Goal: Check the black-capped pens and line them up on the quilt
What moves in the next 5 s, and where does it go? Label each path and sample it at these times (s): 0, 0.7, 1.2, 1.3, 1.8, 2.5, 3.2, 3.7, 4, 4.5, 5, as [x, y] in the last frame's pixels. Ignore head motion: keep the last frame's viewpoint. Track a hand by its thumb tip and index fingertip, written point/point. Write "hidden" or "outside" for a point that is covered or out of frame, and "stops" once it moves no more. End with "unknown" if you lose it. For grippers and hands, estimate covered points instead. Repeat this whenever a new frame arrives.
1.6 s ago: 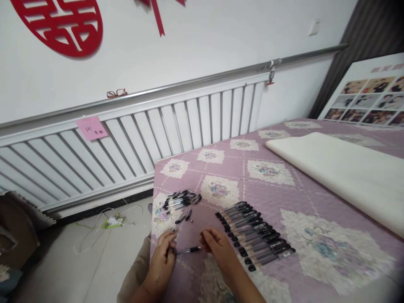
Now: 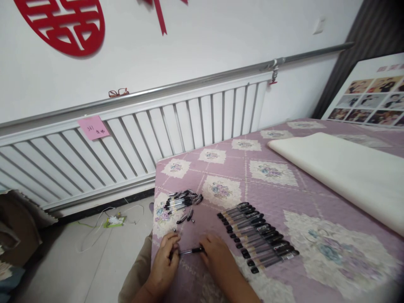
clear pen with black grip: [190, 251] [188, 250] [188, 251] [188, 251] [188, 251] [188, 251] [182, 242] [190, 220] [195, 221] [192, 229] [191, 230]
left hand: [176, 250]/[182, 239] [186, 254]/[191, 248] [185, 254]/[190, 249] [185, 254]/[190, 249] [186, 254]/[190, 250] [184, 253]/[189, 251] [180, 247]/[184, 242] [190, 225]/[194, 220] [193, 224]/[195, 221] [200, 237]/[202, 238] [200, 238]/[200, 242]
right hand: [205, 252]/[200, 250] [201, 252]/[197, 252] [200, 252]/[196, 252] [200, 252]/[196, 252] [200, 254]/[196, 251] [202, 251]/[199, 253] [204, 242]/[201, 239] [205, 242]/[201, 240] [205, 243]/[201, 242] [203, 245]/[197, 237] [202, 245]/[197, 244]

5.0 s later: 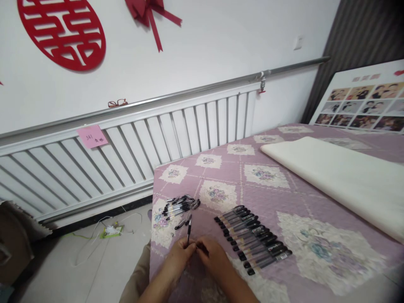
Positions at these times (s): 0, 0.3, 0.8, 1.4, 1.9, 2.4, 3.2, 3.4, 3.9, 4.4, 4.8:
clear pen with black grip: [188, 235] [180, 218] [189, 220] [192, 235] [181, 246] [187, 250] [190, 253] [191, 254] [208, 243] [249, 232] [253, 231]
black and clear pen cap: [187, 220] [187, 220] [188, 220] [198, 240] [203, 240] [201, 249] [199, 252] [200, 253] [220, 243] hidden hidden
left hand: [197, 242]/[197, 246] [183, 223]/[186, 224] [188, 223]/[189, 221] [201, 242]/[201, 241] [180, 247]/[184, 249] [182, 251]/[186, 251] [184, 254]/[189, 254] [186, 255]/[192, 250] [201, 248]/[208, 240] [236, 235]/[239, 235] [244, 231]/[245, 232]
right hand: [199, 249]/[194, 248] [204, 245]/[198, 238] [203, 245]/[198, 244] [204, 237]/[202, 241] [204, 242]/[200, 237] [201, 251]/[196, 249] [197, 255]/[191, 254] [198, 256]/[193, 254] [214, 243]/[212, 235] [273, 222]/[272, 219] [273, 222]/[270, 221]

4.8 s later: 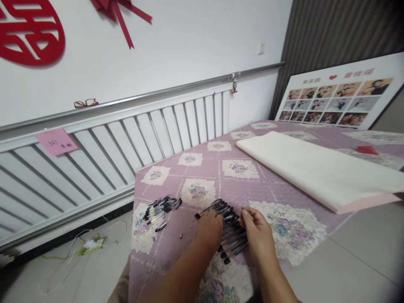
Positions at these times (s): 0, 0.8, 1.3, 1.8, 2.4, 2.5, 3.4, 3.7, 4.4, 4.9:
clear pen with black grip: hidden hidden hidden [153, 214] [161, 253] [162, 254] [168, 253] stops
small silver pen tip: [181, 237] [181, 237] [181, 237] hidden hidden hidden hidden hidden [179, 248] [178, 250]
left hand: [220, 222]/[222, 223] [163, 227]/[168, 221] [153, 221]/[156, 216] [154, 221]/[156, 220] [151, 259]/[154, 260] [151, 260]/[155, 258] [169, 254]/[173, 248] [168, 253]/[172, 249] [169, 255]/[174, 252] [169, 255]/[174, 252]
right hand: [242, 209]/[241, 209] [212, 217]/[210, 216] [186, 240]/[183, 243] [185, 241]/[176, 231] [186, 239]/[183, 242] [187, 240]/[183, 240] [189, 242]/[186, 245] [185, 246]/[183, 248] [183, 250]/[177, 251] [181, 252]/[177, 254]

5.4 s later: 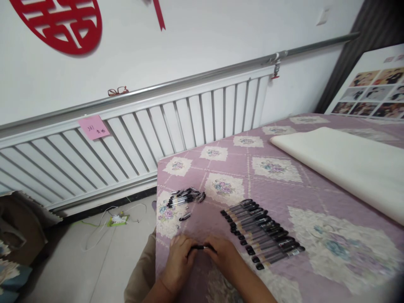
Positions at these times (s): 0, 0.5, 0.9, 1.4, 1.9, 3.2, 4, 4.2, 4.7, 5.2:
clear pen with black grip: [194, 247] [194, 246] [194, 247] [194, 247] [194, 247] [196, 244] [189, 239] [187, 237] [183, 231] [183, 233]
small silver pen tip: [205, 247] [204, 246] [205, 246] [205, 246] [205, 246] [209, 243] [199, 232] [196, 228] [188, 221] [188, 223]
left hand: [195, 249]/[200, 247] [194, 249]/[199, 246] [194, 249]/[199, 246] [194, 249]/[199, 246] [194, 250]/[199, 246] [193, 246]/[197, 244] [188, 243]/[192, 240] [186, 241]/[190, 238] [182, 237]/[186, 231] [181, 237]/[188, 228]
right hand: [207, 248]/[204, 250] [206, 249]/[202, 244] [206, 248]/[203, 246] [206, 248]/[205, 249] [206, 247]/[204, 248] [210, 242]/[210, 247] [206, 242]/[202, 238] [205, 242]/[202, 242] [195, 225]/[190, 215] [190, 223]/[187, 220]

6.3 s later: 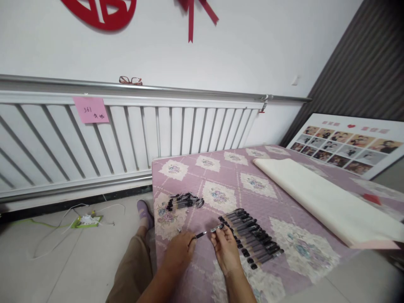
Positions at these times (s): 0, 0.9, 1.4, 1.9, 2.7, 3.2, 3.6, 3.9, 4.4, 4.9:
clear pen with black grip: [196, 237] [196, 237] [196, 238] [204, 235] [256, 238] [256, 238] hidden hidden hidden hidden
black and clear pen cap: [217, 228] [205, 234] [204, 235] [213, 232] [270, 235] hidden hidden hidden hidden hidden
left hand: [194, 240]/[198, 240] [193, 240]/[197, 241] [192, 240]/[196, 242] [191, 241]/[195, 240] [194, 245]/[197, 237] [195, 244]/[198, 239] [195, 244]/[199, 242] [195, 243]/[199, 243] [193, 242]/[199, 241] [182, 219]/[187, 216]
right hand: [217, 227]/[219, 225] [207, 231]/[206, 227] [203, 233]/[202, 230] [214, 229]/[213, 226] [273, 228]/[274, 227] [269, 226]/[270, 227] [224, 238]/[220, 235] [208, 246]/[203, 245] [207, 244]/[204, 244] [207, 243]/[204, 243]

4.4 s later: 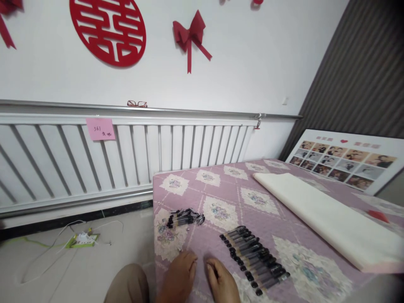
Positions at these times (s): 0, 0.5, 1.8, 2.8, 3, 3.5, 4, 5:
clear pen with black grip: hidden hidden [174, 228] [184, 241] [185, 243] [185, 244] stops
left hand: [193, 263]/[199, 262] [182, 237]/[186, 234] [171, 232]/[174, 229] [182, 241]/[183, 243] [183, 244]/[182, 247] stops
right hand: [207, 265]/[204, 265] [207, 264]/[204, 264] [206, 262]/[203, 261] [201, 244]/[202, 242] [203, 244]/[204, 241] [203, 244]/[203, 243] [198, 246]/[197, 243] [196, 248]/[196, 245]

